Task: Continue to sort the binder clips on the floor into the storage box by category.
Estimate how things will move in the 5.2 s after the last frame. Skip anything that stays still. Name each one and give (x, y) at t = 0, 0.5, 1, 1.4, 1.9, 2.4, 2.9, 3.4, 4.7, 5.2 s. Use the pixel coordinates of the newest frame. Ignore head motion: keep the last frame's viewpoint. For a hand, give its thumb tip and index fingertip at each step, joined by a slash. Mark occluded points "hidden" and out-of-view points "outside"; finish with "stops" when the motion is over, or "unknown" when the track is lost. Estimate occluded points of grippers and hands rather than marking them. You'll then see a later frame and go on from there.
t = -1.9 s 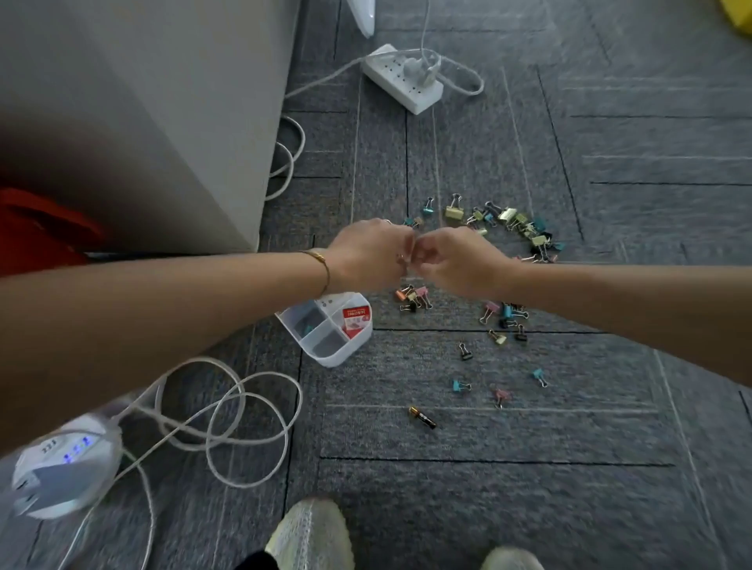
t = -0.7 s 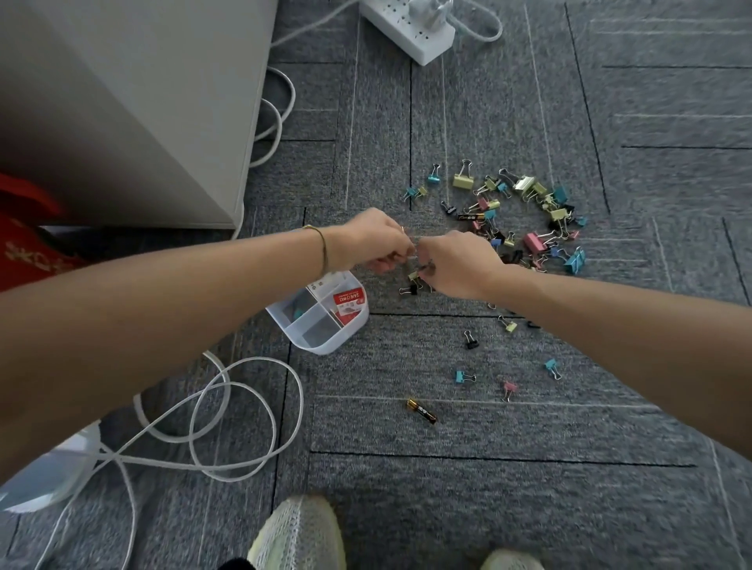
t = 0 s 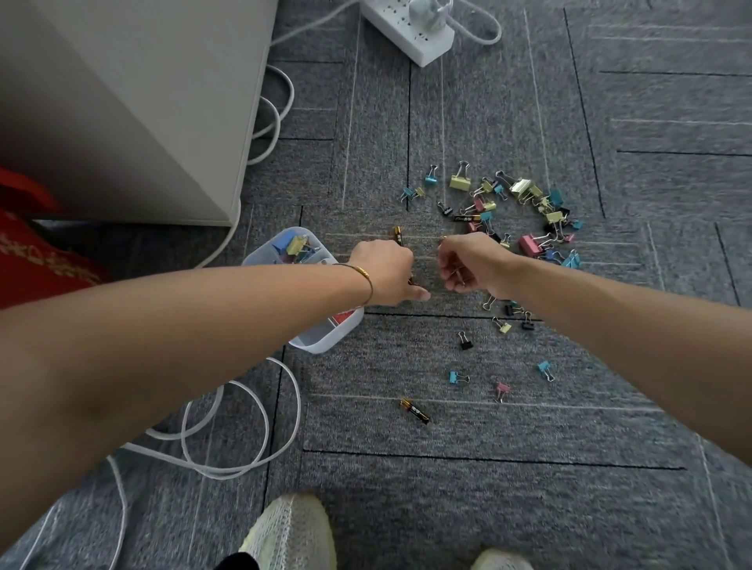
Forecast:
black and gold battery: (398, 235) (398, 235) (398, 235) (398, 235) (388, 211) (392, 202) (395, 193) (399, 185) hidden hidden
large yellow binder clip: (459, 182) (459, 182) (459, 182) (459, 182) (459, 182) (459, 182) (459, 182) (459, 182) hidden (434, 198)
small teal binder clip: (430, 179) (430, 179) (430, 179) (430, 179) (430, 179) (430, 179) (430, 179) (430, 179) (505, 186) hidden
left hand: (430, 291)/(390, 278) (388, 283)/(375, 287) (385, 249)/(402, 258) (409, 223)/(379, 245) (391, 205)/(392, 219) (381, 195)/(392, 205) (417, 192)/(390, 186) (402, 169)/(399, 180) (470, 200)/(447, 204) (444, 198)/(456, 196)
right hand: (443, 255)/(441, 266) (402, 262)/(426, 269) (419, 252)/(424, 261) (457, 176)/(461, 202) (426, 189)/(420, 180) (422, 192)/(419, 180) (459, 163)/(457, 167) (438, 148)/(454, 168) (515, 172)/(506, 181) (476, 168)/(495, 192)

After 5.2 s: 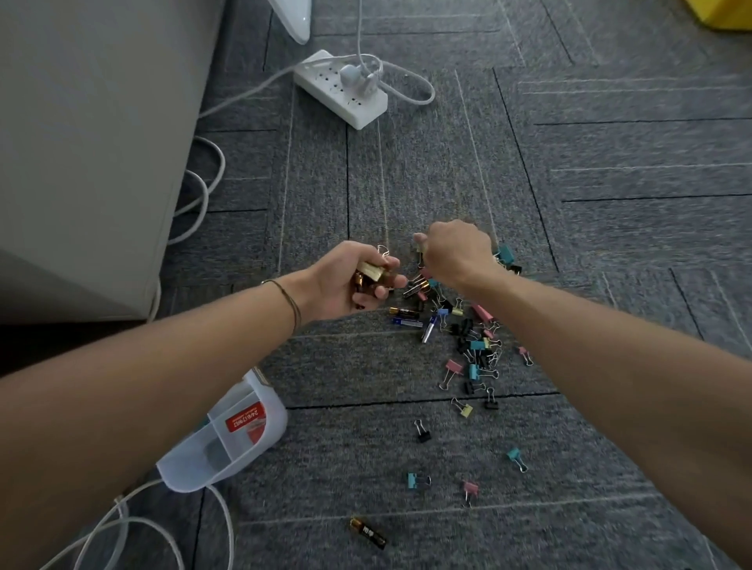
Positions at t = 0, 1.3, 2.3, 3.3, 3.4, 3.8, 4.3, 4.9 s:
large yellow binder clip: (371, 270) (353, 290) hidden (217, 316) (176, 321) (175, 352) (173, 391) (171, 438)
left hand: (383, 270)/(395, 268) (369, 267)/(375, 276) (407, 309)/(404, 302) (240, 253)/(217, 293) (197, 256)/(170, 295) (112, 285)/(102, 325) (138, 343)/(146, 390) (122, 346)/(156, 374)
right hand: (418, 232)/(441, 255) (424, 267)/(418, 279) (451, 269)/(455, 290) (330, 283)/(324, 300) (297, 268)/(290, 285) (219, 269)/(205, 293) (196, 300)/(180, 322) (184, 305)/(165, 326)

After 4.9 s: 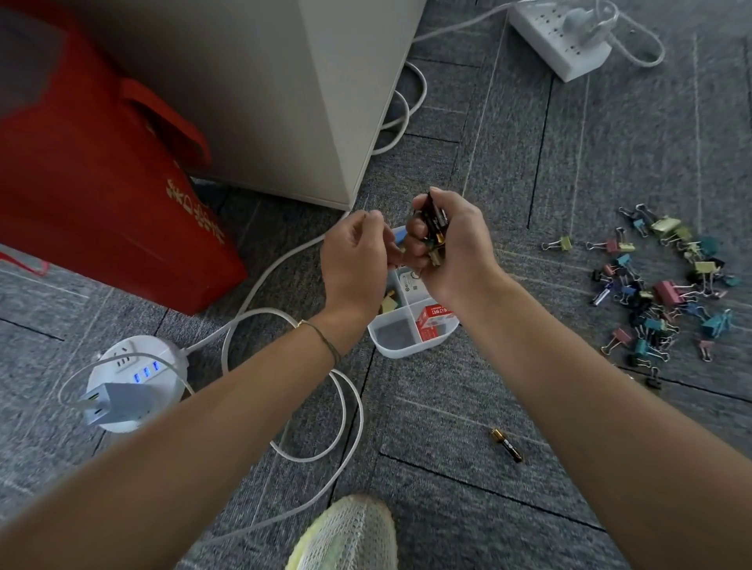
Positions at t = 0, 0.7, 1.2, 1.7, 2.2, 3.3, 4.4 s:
small teal binder clip: (669, 436) (669, 436) (669, 436) (669, 436) hidden (671, 417) hidden
left hand: (374, 218)/(390, 248) (334, 234)/(356, 240) (334, 230)/(357, 240) (399, 195)/(414, 210) (526, 432)/(536, 421) (608, 388)/(545, 398) (674, 398)/(672, 434)
right hand: (427, 197)/(416, 210) (382, 225)/(361, 237) (385, 228)/(361, 243) (412, 261)/(399, 280) (591, 413)/(577, 417) (686, 411)/(677, 411) outside

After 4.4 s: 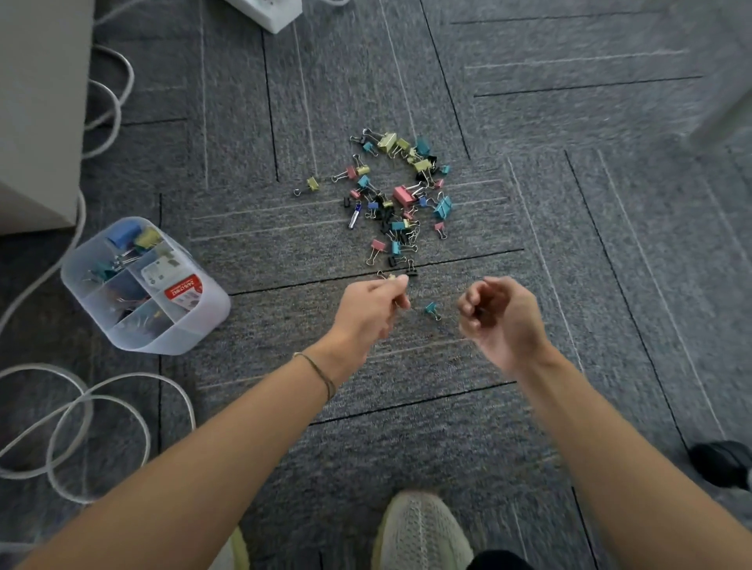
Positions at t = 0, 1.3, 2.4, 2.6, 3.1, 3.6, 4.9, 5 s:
left hand: (405, 278)/(408, 306) (410, 283)/(387, 271) (398, 244)/(366, 240) (382, 236)/(366, 244) (358, 219)/(348, 253) (393, 230)/(382, 219) (390, 228)/(391, 242) (405, 223)/(393, 246)
right hand: (478, 283)/(476, 299) (449, 243)/(445, 248) (437, 238)/(437, 239) (436, 230)/(436, 243) (380, 255)/(395, 263) (409, 264)/(417, 262) (429, 182)/(423, 195) (452, 191)/(454, 204)

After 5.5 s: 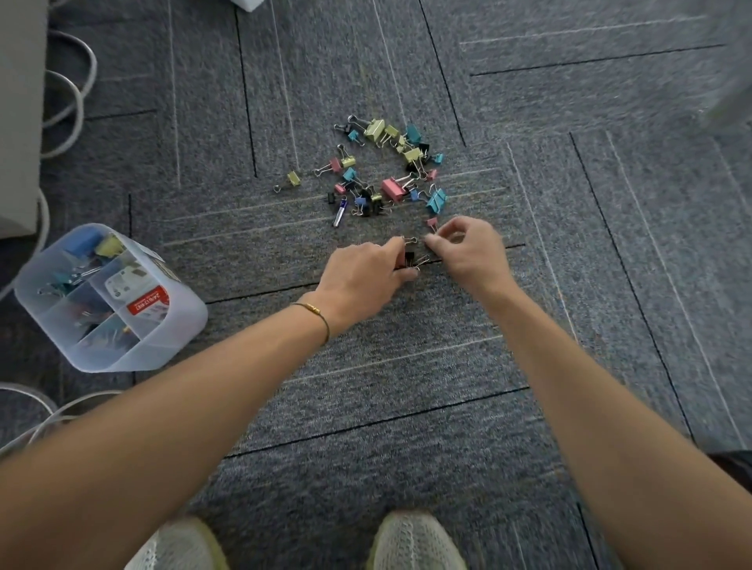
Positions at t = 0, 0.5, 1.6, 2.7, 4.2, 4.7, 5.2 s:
large teal binder clip: (436, 201) (436, 201) (436, 201) (436, 201) (387, 204) (142, 232) (22, 269)
left hand: (413, 263)/(394, 260) (370, 222)/(368, 241) (402, 223)/(398, 224) (386, 232)/(399, 246) (368, 175)/(383, 211) (138, 200)/(146, 233) outside/(26, 275)
right hand: (426, 236)/(431, 243) (410, 241)/(422, 262) (420, 241)/(437, 233) (425, 225)/(440, 256) (457, 195)/(460, 210) (246, 204)/(247, 220) (164, 208)/(153, 224)

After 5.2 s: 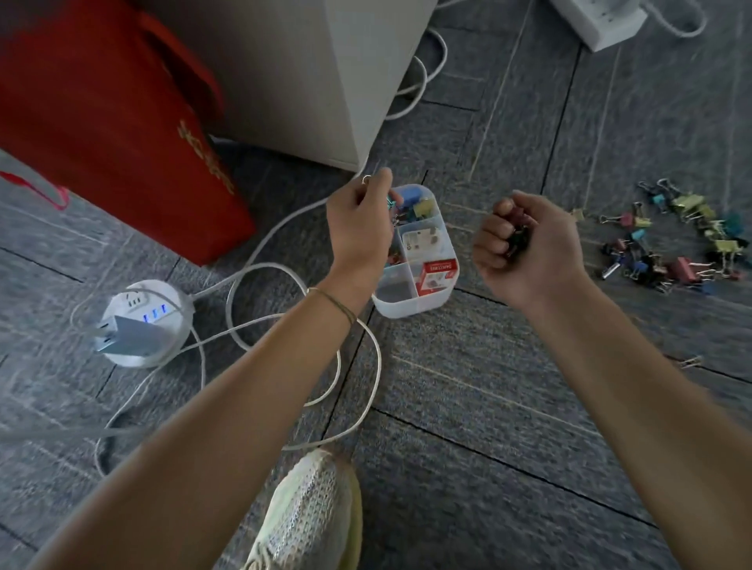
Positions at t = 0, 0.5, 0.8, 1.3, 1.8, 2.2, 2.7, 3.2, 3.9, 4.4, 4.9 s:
large teal binder clip: (391, 203) (375, 194) (374, 201) (359, 210) (337, 205) (351, 191) hidden hidden hidden hidden hidden
left hand: (384, 178)/(400, 210) (365, 180)/(387, 210) (356, 181)/(387, 202) (337, 195)/(354, 209) (330, 200)/(335, 208) (360, 190)/(363, 194) (375, 188)/(381, 189) (546, 189)/(554, 184) (588, 206)/(591, 204) (634, 199)/(618, 204) (647, 199)/(632, 212)
right hand: (506, 201)/(508, 213) (490, 183)/(491, 193) (460, 171)/(453, 183) (420, 173)/(405, 184) (405, 161)/(366, 191) (432, 145)/(405, 133) (458, 158)/(426, 151) (584, 195)/(566, 184) (708, 214)/(697, 192) (700, 198)/(705, 189) (684, 194)/(693, 214)

